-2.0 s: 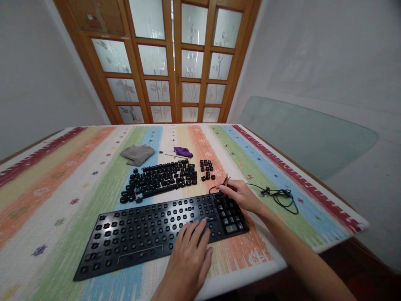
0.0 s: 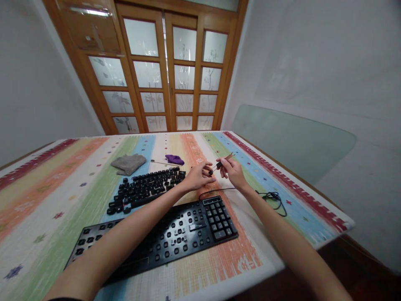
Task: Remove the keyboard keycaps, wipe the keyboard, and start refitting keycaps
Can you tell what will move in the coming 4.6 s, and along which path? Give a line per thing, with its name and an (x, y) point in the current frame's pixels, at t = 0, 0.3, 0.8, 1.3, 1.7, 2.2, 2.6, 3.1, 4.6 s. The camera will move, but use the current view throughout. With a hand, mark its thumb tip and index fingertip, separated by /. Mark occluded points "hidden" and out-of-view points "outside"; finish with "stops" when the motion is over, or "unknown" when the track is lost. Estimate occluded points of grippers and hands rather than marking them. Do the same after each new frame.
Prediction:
wire keycap puller: (219, 165) (227, 163) (231, 162) (234, 162) (235, 163) (244, 162) (248, 161) (246, 160) (220, 202)
black keycap: (211, 172) (216, 168) (218, 166) (222, 161) (223, 164) (230, 187) (229, 184) (215, 170) hidden
left hand: (214, 180)/(213, 167) (219, 174)/(219, 167) (221, 172)/(220, 166) (228, 164)/(222, 159) (225, 168)/(220, 163) (225, 180)/(229, 175) (229, 188)/(231, 187) (212, 173)/(219, 169) (214, 171)/(211, 170)
right hand: (221, 158)/(217, 162) (230, 158)/(225, 160) (235, 157)/(230, 160) (239, 157)/(234, 160) (239, 157)/(234, 161) (248, 155)/(244, 159) (252, 155)/(247, 159) (252, 152)/(245, 158) (218, 212)/(217, 208)

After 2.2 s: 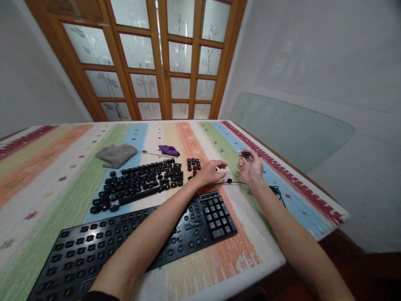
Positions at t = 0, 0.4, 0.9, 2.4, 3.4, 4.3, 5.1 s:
wire keycap puller: (246, 155) (250, 154) (248, 152) (220, 199) (214, 186) (210, 179) (223, 169)
black keycap: (229, 181) (228, 178) (213, 163) hidden hidden hidden hidden
black keycap: (211, 202) (211, 202) (211, 202) hidden hidden hidden (212, 180)
left hand: (224, 173)/(228, 168) (228, 181)/(229, 181) (210, 166)/(217, 162) (211, 164)/(209, 163) (211, 164)/(209, 163) (210, 163)/(208, 163) (213, 159)/(217, 159)
right hand: (250, 147)/(245, 152) (255, 146)/(248, 151) (255, 143)/(247, 150) (217, 211)/(216, 206) (207, 193)/(206, 196) (204, 186)/(209, 192) (221, 163)/(219, 169)

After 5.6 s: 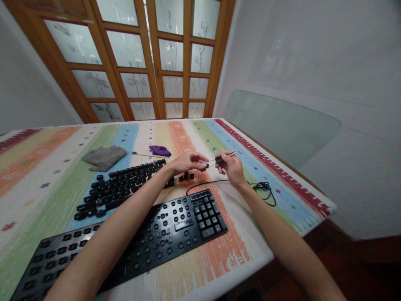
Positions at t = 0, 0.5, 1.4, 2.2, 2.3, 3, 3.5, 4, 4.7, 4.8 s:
wire keycap puller: (219, 160) (218, 159) (212, 162) (218, 158) (220, 157) (228, 153) (229, 152) (220, 170) (217, 187) (217, 189)
black keycap: (206, 166) (204, 163) (203, 165) (201, 160) (202, 160) (204, 155) (204, 158) stops
left hand: (208, 168)/(209, 164) (207, 163)/(209, 163) (207, 164)/(208, 163) (202, 154)/(206, 161) (205, 159)/(204, 159) (204, 159)/(208, 156) (204, 163)/(207, 162) (200, 164)/(205, 161) (198, 192)/(201, 197) (199, 193)/(201, 197)
right hand: (221, 153)/(218, 158) (220, 154)/(216, 158) (214, 160)/(209, 162) (221, 153)/(217, 156) (223, 152)/(219, 155) (233, 147)/(227, 150) (232, 147)/(227, 150) (219, 164)/(216, 170) (217, 182)/(213, 187) (216, 185)/(212, 190)

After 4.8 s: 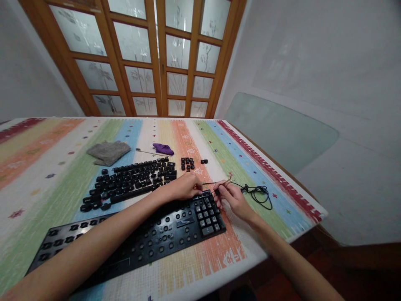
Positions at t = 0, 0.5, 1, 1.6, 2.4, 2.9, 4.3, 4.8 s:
wire keycap puller: (219, 190) (208, 182) (216, 174) (221, 172) (220, 169) (227, 163) (224, 178) (223, 187)
black keycap: hidden hidden (209, 186) (211, 181) (210, 176) (210, 160) stops
left hand: (200, 193)/(202, 197) (200, 192)/(203, 196) (208, 193)/(212, 176) (211, 187)/(214, 176) (209, 180)/(212, 175) (210, 163)/(208, 160) (204, 170)/(209, 168) (200, 199)/(204, 203)
right hand: (218, 187)/(213, 190) (202, 182)/(207, 191) (219, 166)/(212, 174) (225, 167)/(216, 172) (225, 163)/(217, 168) (232, 158)/(223, 162) (223, 174)/(221, 180) (221, 186)/(221, 191)

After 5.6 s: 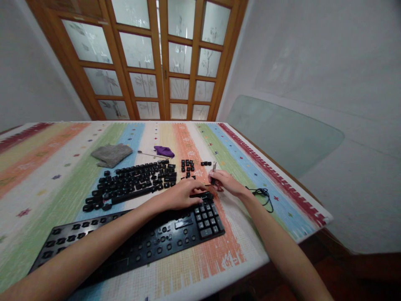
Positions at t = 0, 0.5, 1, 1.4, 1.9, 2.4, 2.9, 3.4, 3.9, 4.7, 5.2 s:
wire keycap puller: (212, 178) (221, 176) (225, 173) (230, 170) (240, 165) (241, 164) (241, 164) (241, 163) (241, 163) (208, 199) (199, 209)
black keycap: (211, 196) (212, 188) (214, 185) (220, 181) (215, 174) (216, 174) (215, 167) (213, 163) stops
left hand: (202, 202)/(208, 194) (216, 198)/(215, 183) (218, 194)/(216, 185) (225, 190)/(221, 183) (217, 178)/(213, 178) (216, 179)/(215, 172) (215, 170)/(214, 170) (214, 165)/(213, 165) (211, 165)/(211, 162) (191, 222)/(192, 217) (190, 219)/(192, 218)
right hand: (207, 173)/(210, 182) (220, 170)/(217, 176) (226, 166)/(222, 170) (229, 162)/(227, 168) (240, 157)/(239, 162) (242, 156)/(240, 162) (243, 156)/(242, 161) (243, 155)/(241, 162) (243, 156)/(240, 162) (204, 194)/(205, 200) (193, 212)/(193, 212)

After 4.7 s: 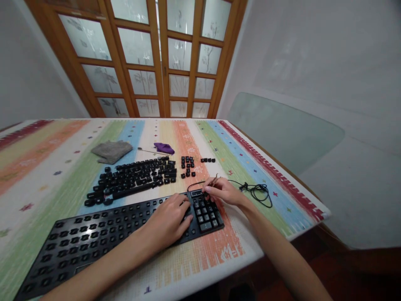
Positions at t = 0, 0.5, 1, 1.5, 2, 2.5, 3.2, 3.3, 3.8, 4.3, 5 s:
wire keycap puller: (208, 193) (199, 203) (203, 184) (200, 190) (201, 188) (206, 183) (218, 175) (218, 175) (219, 174) (219, 173) (213, 189)
black keycap: hidden hidden hidden (193, 198) hidden hidden (196, 168) (199, 164) (204, 161) stops
left hand: (191, 216)/(192, 211) (190, 213)/(192, 212) (190, 211)/(193, 206) (193, 209)/(193, 203) (189, 206)/(190, 204) (186, 206)/(189, 203) (196, 177)/(196, 177) (197, 171)/(196, 172) (202, 164)/(202, 165) (200, 164)/(202, 164) (195, 196)/(196, 198)
right hand: (204, 189)/(205, 195) (192, 206)/(193, 206) (197, 180)/(199, 188) (201, 187)/(194, 191) (201, 185)/(194, 189) (206, 179)/(200, 186) (221, 168)/(213, 177) (221, 168)/(213, 176) (222, 167)/(214, 175) (223, 167)/(214, 174) (209, 189)/(207, 194)

